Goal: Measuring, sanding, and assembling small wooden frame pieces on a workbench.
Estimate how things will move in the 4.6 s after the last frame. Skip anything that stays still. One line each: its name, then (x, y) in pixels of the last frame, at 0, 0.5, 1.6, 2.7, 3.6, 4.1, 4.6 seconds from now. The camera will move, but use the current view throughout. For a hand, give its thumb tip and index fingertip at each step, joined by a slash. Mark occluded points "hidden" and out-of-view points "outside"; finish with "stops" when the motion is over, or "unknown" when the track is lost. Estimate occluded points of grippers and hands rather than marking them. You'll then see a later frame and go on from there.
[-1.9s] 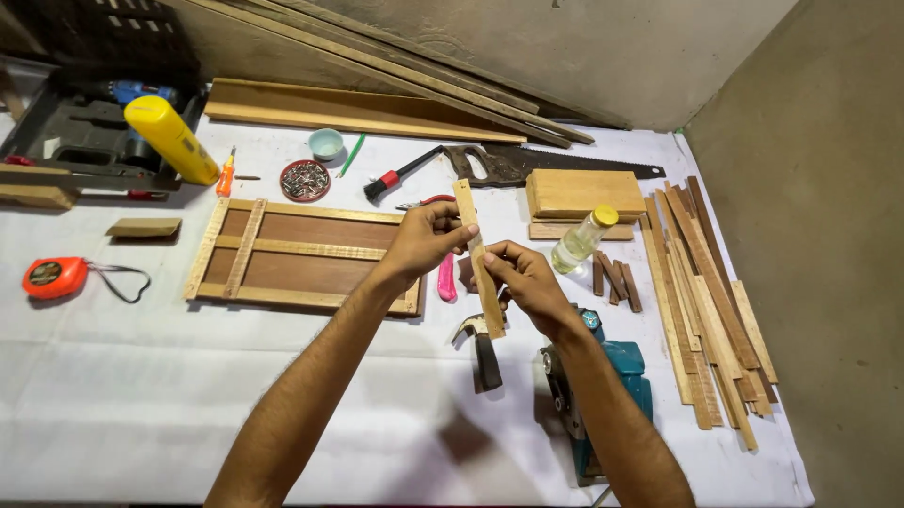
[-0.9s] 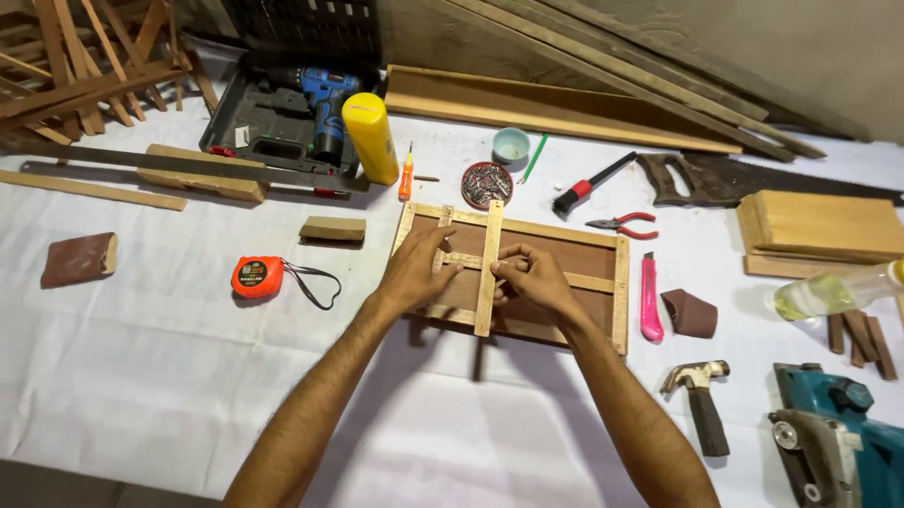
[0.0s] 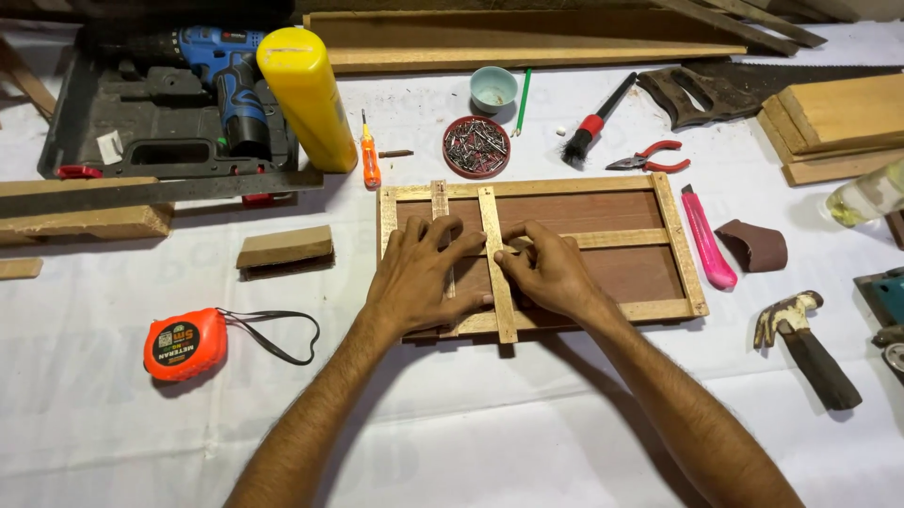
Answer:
orange tape measure: (185, 346) (185, 346) (185, 346) (207, 339) (573, 267) (582, 245) (577, 237)
left hand: (488, 301)/(478, 237) (479, 296)/(476, 231) (437, 304)/(431, 247) (195, 418)/(120, 326) (479, 271)/(462, 264) (465, 252)/(450, 246) (460, 245)/(450, 239)
right hand: (501, 257)/(508, 246) (495, 247)/(502, 234) (474, 242)/(491, 220) (211, 404)/(168, 329) (580, 314)/(551, 266) (566, 280)/(551, 242) (561, 269)/(549, 235)

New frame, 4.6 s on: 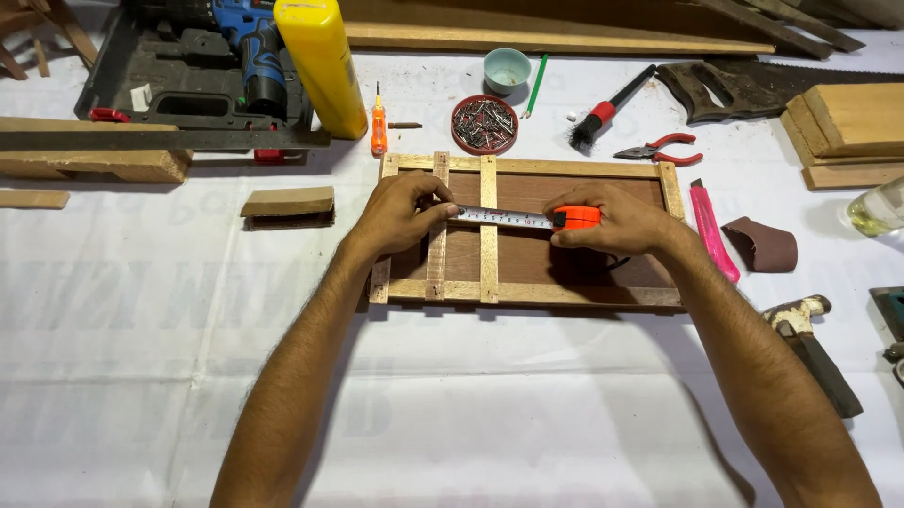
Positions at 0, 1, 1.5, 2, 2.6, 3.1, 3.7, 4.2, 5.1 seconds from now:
orange tape measure: (576, 217) (569, 213) (568, 218) (566, 217) (569, 217) (570, 218) (576, 223) (309, 293) (210, 335)
left hand: (456, 212)/(447, 207) (467, 242)/(458, 203) (483, 281)/(474, 207) (484, 283)/(478, 206) (484, 282)/(478, 209) (485, 281)/(478, 208) (447, 219)/(442, 216) (276, 292)/(279, 269) (219, 282)/(211, 252)
right hand: (555, 243)/(548, 213) (553, 240)/(549, 215) (550, 244)/(545, 220) (551, 243)/(546, 219) (552, 245)/(548, 217) (553, 247)/(546, 219) (552, 252)/(544, 223) (298, 349)/(295, 256) (265, 316)/(264, 259)

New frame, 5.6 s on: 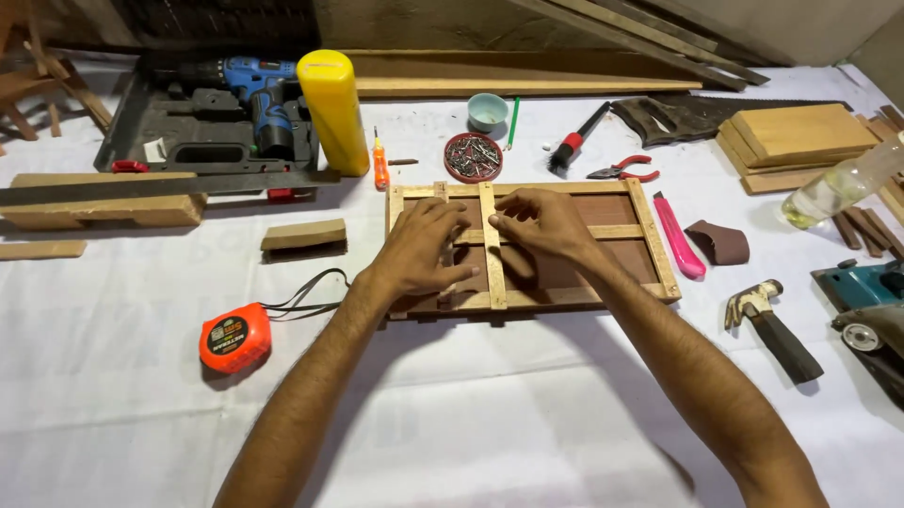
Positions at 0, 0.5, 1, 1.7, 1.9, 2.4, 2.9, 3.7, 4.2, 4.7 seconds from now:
claw hammer: (770, 327) (770, 327) (770, 327) (770, 327) (770, 327) (770, 327) (770, 327) (770, 327) (770, 327) (766, 304)
small metal nail: hidden hidden hidden hidden hidden hidden hidden (582, 140) (738, 229) (779, 234)
left hand: (475, 274)/(465, 225) (494, 279)/(483, 222) (496, 278)/(484, 221) (492, 275)/(487, 228) (489, 263)/(487, 228) (466, 185)/(461, 178) (456, 169)/(462, 163) (577, 143)/(575, 136) (740, 223)/(727, 221) (774, 237)/(776, 234)
right hand: (496, 223)/(502, 215) (494, 229)/(494, 210) (493, 228)/(492, 211) (494, 236)/(492, 217) (495, 233)/(492, 216) (505, 175)/(507, 169) (489, 171)/(497, 176) (590, 143)/(592, 137) (739, 283)/(759, 270) (764, 325)/(783, 305)

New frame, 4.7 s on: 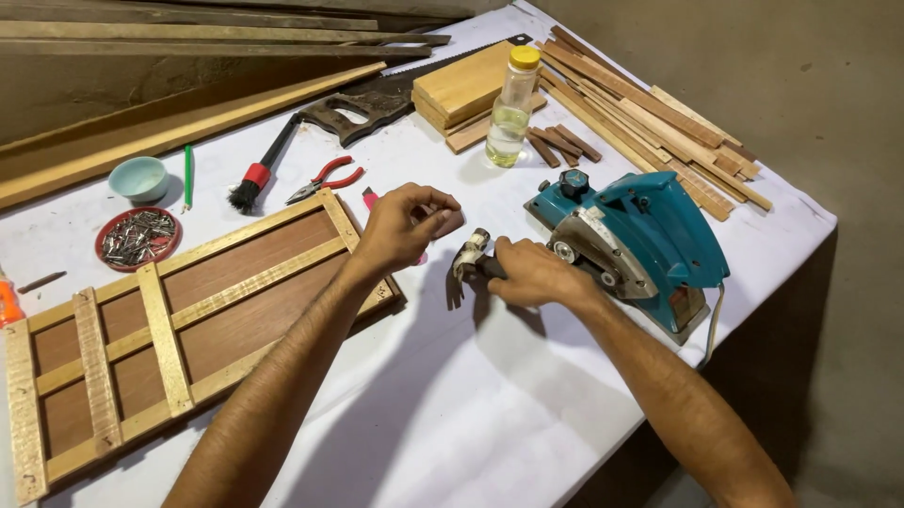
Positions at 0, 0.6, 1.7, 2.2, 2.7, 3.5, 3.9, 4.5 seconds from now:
claw hammer: (497, 268) (386, 198) (200, 265) (193, 269) (186, 268) (163, 262) (168, 270) (156, 271)
small metal nail: (455, 212) (270, 214) (172, 273) (181, 268) (179, 274) (189, 277) (193, 278) hidden
left hand: (450, 216)/(454, 212) (267, 221)/(266, 206) (164, 283)/(168, 280) (178, 280)/(178, 276) (178, 281)/(179, 277) (190, 283)/(186, 279) (197, 289)/(189, 279) (202, 310)/(159, 272)
right hand: (498, 291)/(512, 263) (382, 228)/(392, 233) (199, 285)/(221, 291) (198, 279)/(219, 293) (197, 275)/(222, 291) (180, 275)/(208, 281) (191, 278)/(221, 286) (182, 272)/(207, 277)

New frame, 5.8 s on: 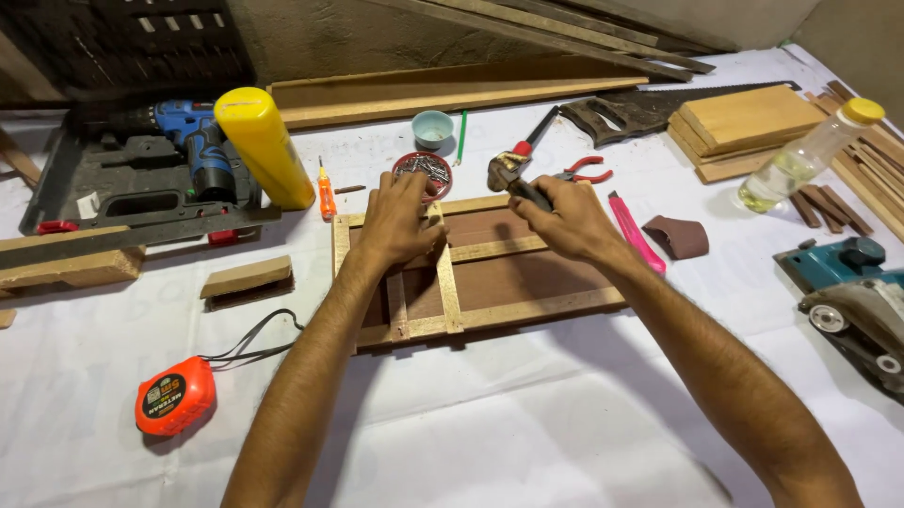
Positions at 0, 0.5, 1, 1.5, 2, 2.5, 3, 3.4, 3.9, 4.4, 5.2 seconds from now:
claw hammer: (523, 188) (667, 239) (713, 309) (705, 322) stops
small curled brown sandpaper piece: (677, 237) (677, 237) (677, 237) (655, 225) (627, 179) (469, 225) (410, 224) (421, 226) (401, 220) (414, 223) (436, 269)
left hand: (446, 234)/(431, 195) (638, 251)/(631, 203) (662, 320)/(660, 290) (649, 264)/(642, 231) (616, 221)/(637, 197) (453, 241)/(454, 219) (374, 211)/(404, 226) (381, 219)/(405, 239) (351, 214)/(394, 227) (389, 217)/(403, 235) (417, 276)/(428, 275)
right hand: (516, 206)/(525, 218) (672, 253)/(674, 237) (716, 324)/(730, 302) (655, 246)/(681, 212) (660, 170)/(663, 148) (486, 205)/(474, 191) (423, 217)/(428, 242) (445, 190)/(428, 243) (422, 231)/(412, 240) (430, 234)/(434, 254) (463, 272)/(444, 271)

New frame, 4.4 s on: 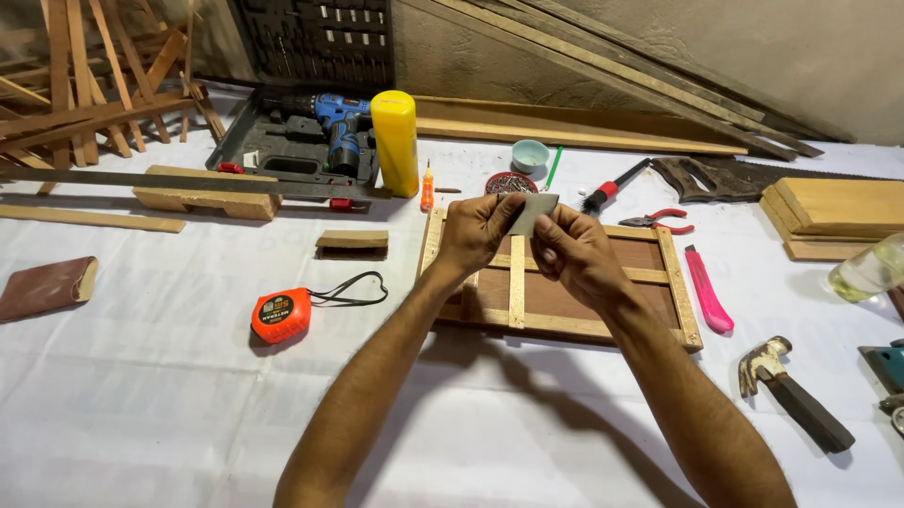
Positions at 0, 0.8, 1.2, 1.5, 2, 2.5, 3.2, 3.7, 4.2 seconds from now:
small curled brown sandpaper piece: (530, 214) (532, 264) (521, 270) (515, 256) (516, 230) (515, 262) (514, 248) (520, 254) (519, 236)
left hand: (518, 199)/(518, 222) (516, 264)/(526, 264) (501, 277)/(520, 272) (494, 271)/(509, 263) (496, 247)/(510, 238) (494, 285)/(513, 266) (492, 260)/(513, 255) (501, 271)/(517, 253) (495, 247)/(513, 241)
right hand: (548, 219)/(546, 238) (558, 269)/(543, 263) (541, 295)/(524, 271) (539, 280)/(523, 256) (547, 247)/(525, 230) (545, 284)/(527, 264) (549, 266)/(527, 249) (550, 275)/(533, 254) (547, 253)/(527, 235)

